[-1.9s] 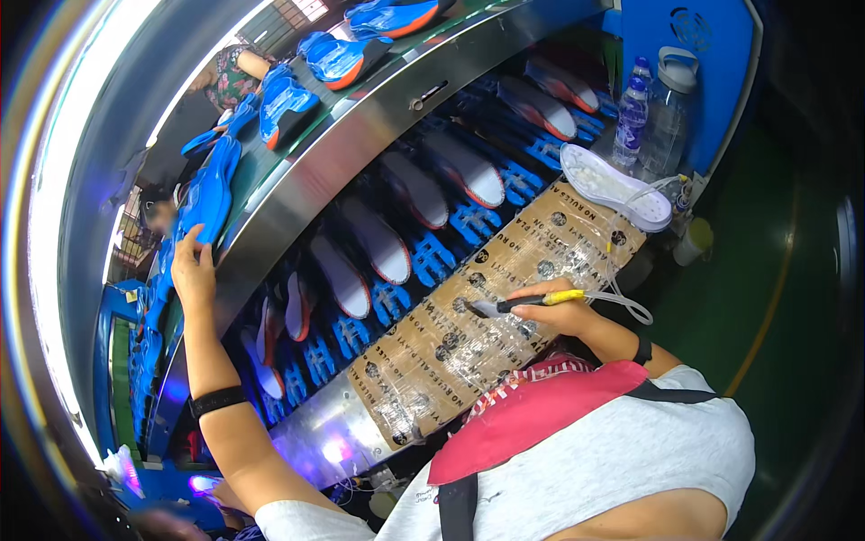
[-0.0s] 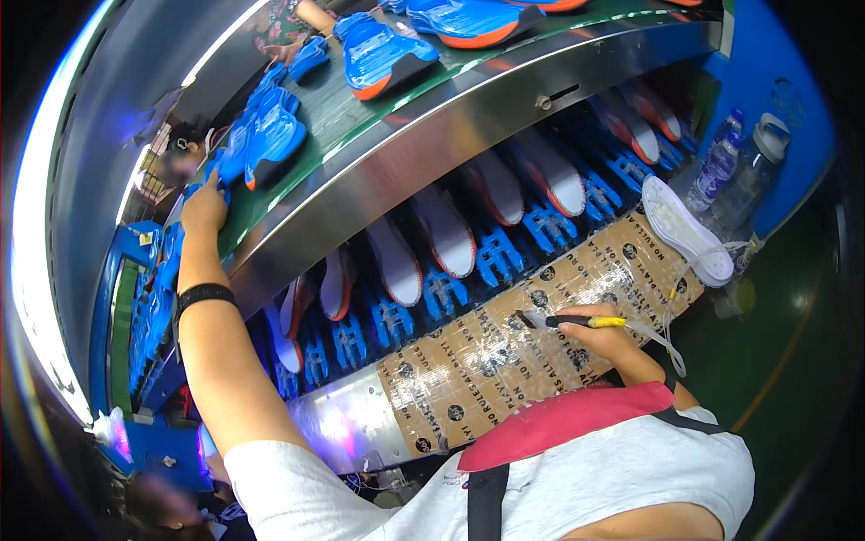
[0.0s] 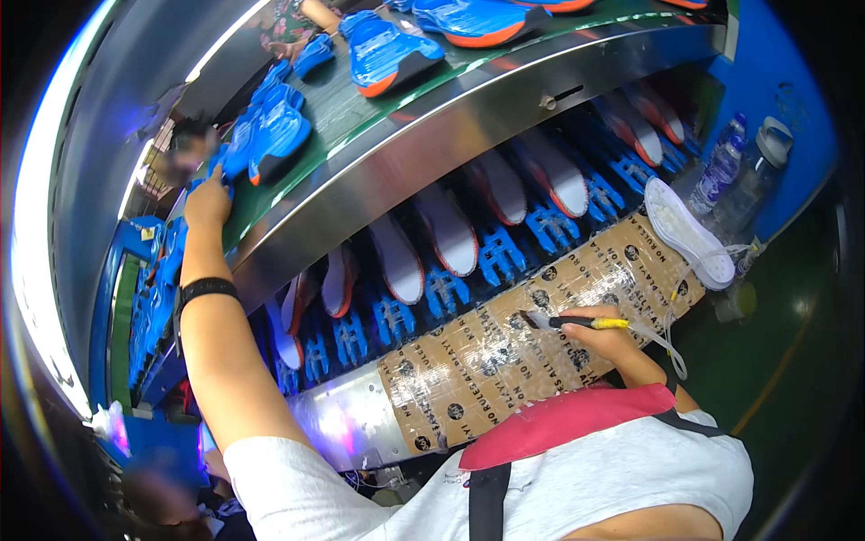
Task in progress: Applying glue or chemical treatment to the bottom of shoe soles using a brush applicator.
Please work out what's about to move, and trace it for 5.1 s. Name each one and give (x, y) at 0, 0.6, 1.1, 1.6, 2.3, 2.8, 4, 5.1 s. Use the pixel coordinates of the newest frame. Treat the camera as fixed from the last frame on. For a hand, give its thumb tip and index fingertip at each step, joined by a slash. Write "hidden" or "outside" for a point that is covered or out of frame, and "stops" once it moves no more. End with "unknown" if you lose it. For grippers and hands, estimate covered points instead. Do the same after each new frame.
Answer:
glue brush with yellow and black handle: (574, 322) (602, 325) (609, 325) (605, 324) (601, 328) (594, 334) (595, 333) (551, 342)
blue shoe sole with orange trim: hidden (203, 185) (189, 221) (187, 215) (217, 216) (236, 268) (272, 118) (378, 349)
left hand: (224, 187)/(218, 163) (217, 206)/(210, 192) (196, 238)/(188, 229) (201, 205)/(181, 205) (199, 258)/(181, 238) (218, 320)/(241, 245) (240, 106)/(288, 129) (375, 396)/(415, 347)
right hand: (565, 331)/(561, 316) (593, 334)/(590, 319) (600, 333)/(598, 319) (595, 333)/(593, 320) (592, 336)/(589, 321) (583, 343)/(579, 329) (586, 341)/(582, 327) (543, 356)/(528, 337)

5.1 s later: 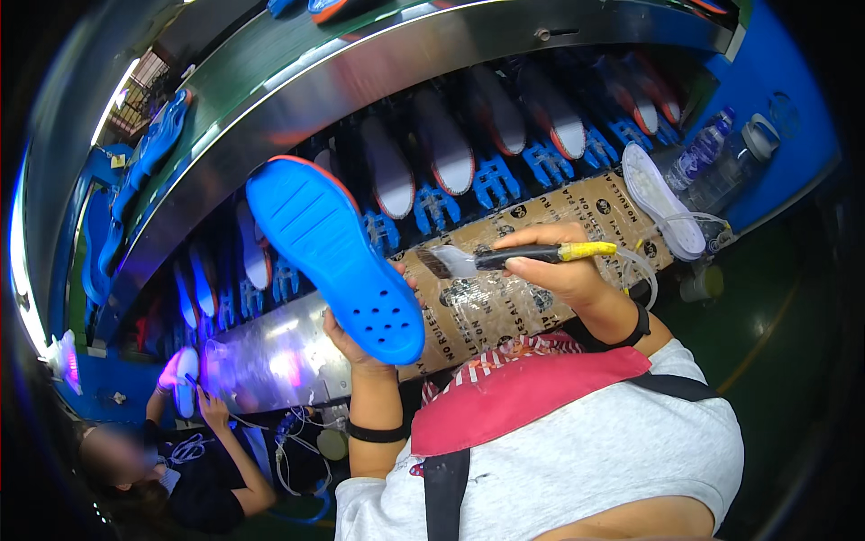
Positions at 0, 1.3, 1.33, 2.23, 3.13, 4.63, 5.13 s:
glue brush with yellow and black handle: (520, 254) (458, 309) (457, 301) (462, 344) (457, 354) (485, 288) (447, 278)
blue shoe sole with orange trim: (335, 257) (388, 262) (386, 261) (333, 269) (445, 281) (402, 305) (409, 288)
left hand: (327, 308)/(374, 259) (390, 309)/(429, 282) (388, 308)/(426, 280) (336, 304)/(377, 261) (411, 281)/(427, 283) (355, 324)/(404, 296) (374, 324)/(423, 291)
right hand: (511, 268)/(496, 248) (444, 313)/(432, 294) (443, 314)/(433, 295) (456, 360)/(438, 346) (461, 357)/(440, 356) (479, 306)/(466, 285) (434, 286)/(428, 266)

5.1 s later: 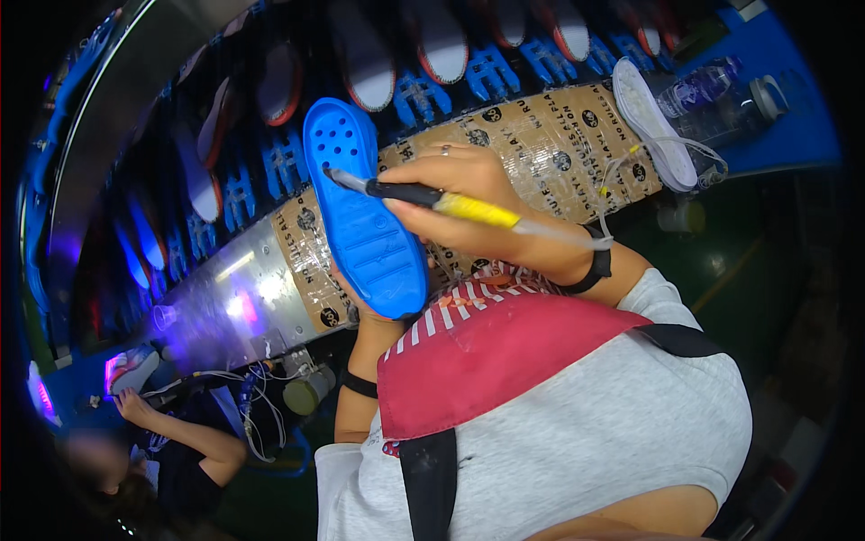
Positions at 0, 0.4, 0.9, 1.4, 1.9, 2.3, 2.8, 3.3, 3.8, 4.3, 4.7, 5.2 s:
glue brush with yellow and black handle: (416, 196) (364, 274) (382, 282) (400, 269) (417, 286) (427, 291) (443, 295) (445, 291) (438, 287) (447, 288) (446, 201) (467, 187)
blue shoe sole with orange trim: (362, 210) (332, 194) (311, 188) (277, 197) (264, 191) (257, 175) (338, 173) (390, 195) (389, 208) (373, 221) (386, 212) (371, 217)
left hand: (323, 259)/(379, 211) (321, 261)/(376, 204) (297, 260)/(343, 188) (269, 266)/(310, 184) (252, 272)/(288, 178) (238, 286)/(290, 173) (264, 225)/(335, 164) (318, 188)/(364, 177) (317, 196)/(367, 183) (306, 205)/(348, 195) (332, 221)/(383, 204) (337, 256)/(384, 227)
right hand: (399, 208)/(389, 182) (361, 266)/(346, 252) (374, 297)/(357, 281) (392, 300)/(371, 274) (410, 310)/(383, 291) (413, 300)/(391, 287) (436, 312)/(412, 304) (431, 308)/(409, 303) (429, 302)/(404, 301) (442, 292)/(425, 289) (431, 222)/(420, 207) (451, 206)/(441, 178)

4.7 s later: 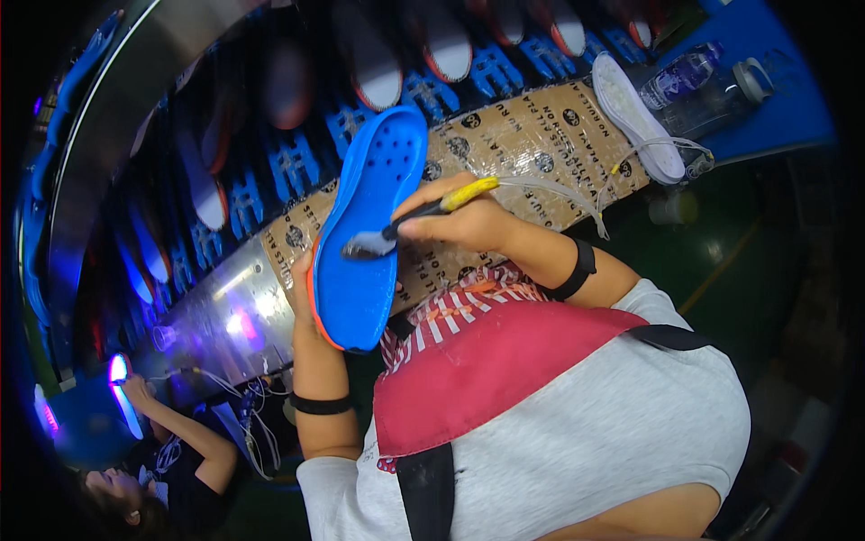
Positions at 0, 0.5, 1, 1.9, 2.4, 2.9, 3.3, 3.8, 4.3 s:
glue brush with yellow and black handle: (422, 214) (442, 198) (504, 161) (507, 169) (510, 170) (511, 171) (512, 176) (534, 160) (408, 196)
blue shoe sole with orange trim: (365, 227) (352, 232) (193, 92) hidden hidden hidden hidden hidden hidden
blue shoe sole with orange trim: hidden hidden hidden hidden hidden (94, 80) (87, 80) (305, 182) (367, 186)
left hand: (312, 240)/(362, 220) (321, 272)/(367, 241) (167, 252)/(197, 129) unknown
right hand: (407, 236)/(397, 221) (426, 218)/(415, 191) (498, 163)/(493, 143) (494, 175)/(489, 159) (496, 180)/(489, 163) (500, 178)/(493, 161) (503, 185)/(494, 165) (521, 163)/(515, 147) (390, 198)/(382, 176)

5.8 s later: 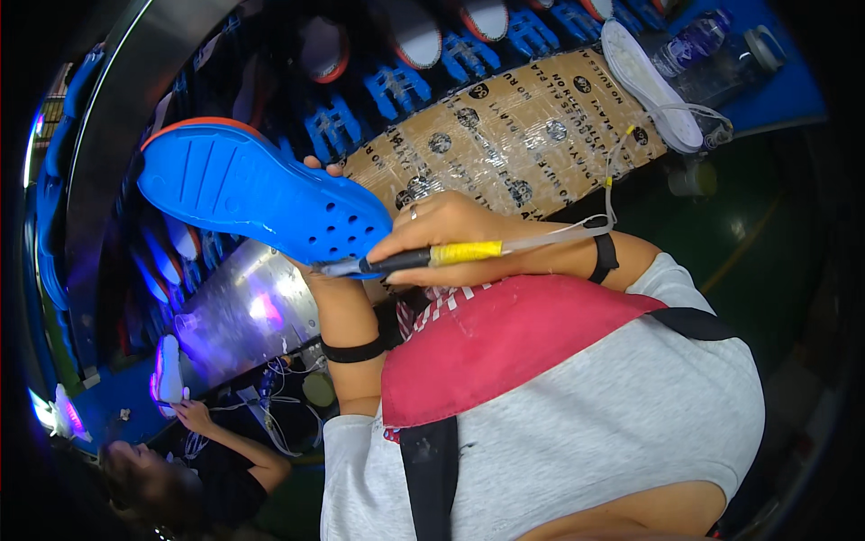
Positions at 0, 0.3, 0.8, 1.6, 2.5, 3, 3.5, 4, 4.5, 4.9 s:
glue brush with yellow and black handle: (408, 258) (415, 261) (436, 279) (436, 256) (454, 186) (391, 190) (363, 229) (367, 248) (387, 287) (396, 286)
blue shoe sole with orange trim: (264, 193) (255, 168) (377, 179) (377, 209) (350, 228) (360, 200) (336, 197) (321, 186) (276, 202) (254, 210)
left hand: (275, 213)/(298, 163) (254, 228)/(298, 161) (338, 178)/(370, 169) (343, 195)/(367, 200) (307, 270)/(351, 221) (329, 245)/(375, 198) (323, 257)/(360, 206) (312, 253)/(340, 205) (279, 269)/(312, 184) (258, 281)/(277, 193)
right hand: (400, 279)/(379, 261) (413, 283)/(390, 269) (435, 298)/(410, 292) (434, 265)/(413, 264) (446, 205)/(429, 184) (374, 204)/(362, 180) (357, 233)/(341, 212) (357, 257)/(343, 239) (383, 306)/(363, 287) (393, 310)/(363, 290)

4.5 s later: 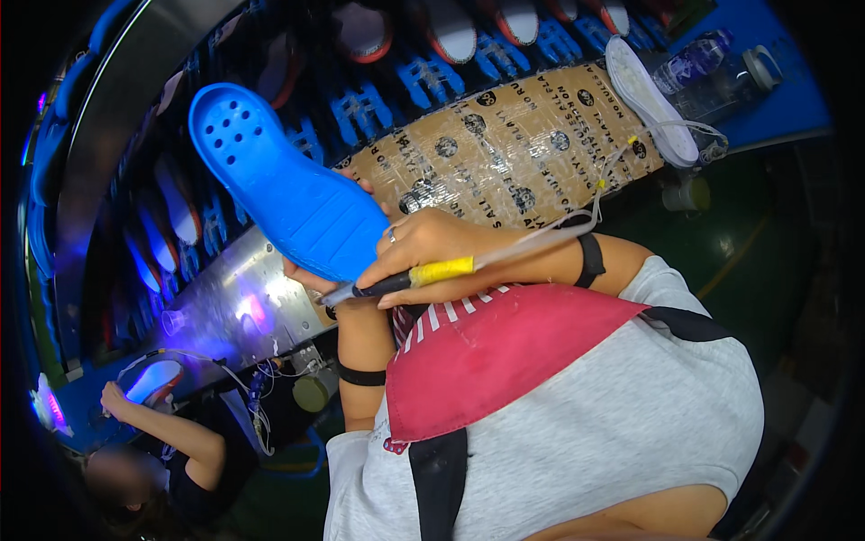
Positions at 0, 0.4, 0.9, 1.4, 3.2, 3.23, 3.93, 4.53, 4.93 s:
glue brush with yellow and black handle: (395, 283) (405, 282) (418, 279) (425, 269) (440, 161) (438, 164) (483, 145) (509, 148) (499, 153)
blue shoe sole with orange trim: (284, 189) (259, 196) (235, 198) (270, 167) (367, 208) (368, 208) (317, 184) hidden hidden
left hand: (280, 259)/(321, 174) (258, 271)/(284, 181) (236, 283)/(262, 182) (237, 263)/(297, 166) (321, 232)/(365, 201) (321, 232)/(366, 199) (281, 274)/(327, 206) (154, 0)/outside unknown
right hand: (390, 302)/(369, 282) (400, 307)/(370, 285) (415, 315)/(383, 294) (413, 293)/(386, 279) (419, 178)/(416, 162) (417, 182)/(413, 164) (466, 155)/(459, 134) (494, 155)/(487, 136) (486, 162)/(478, 147)

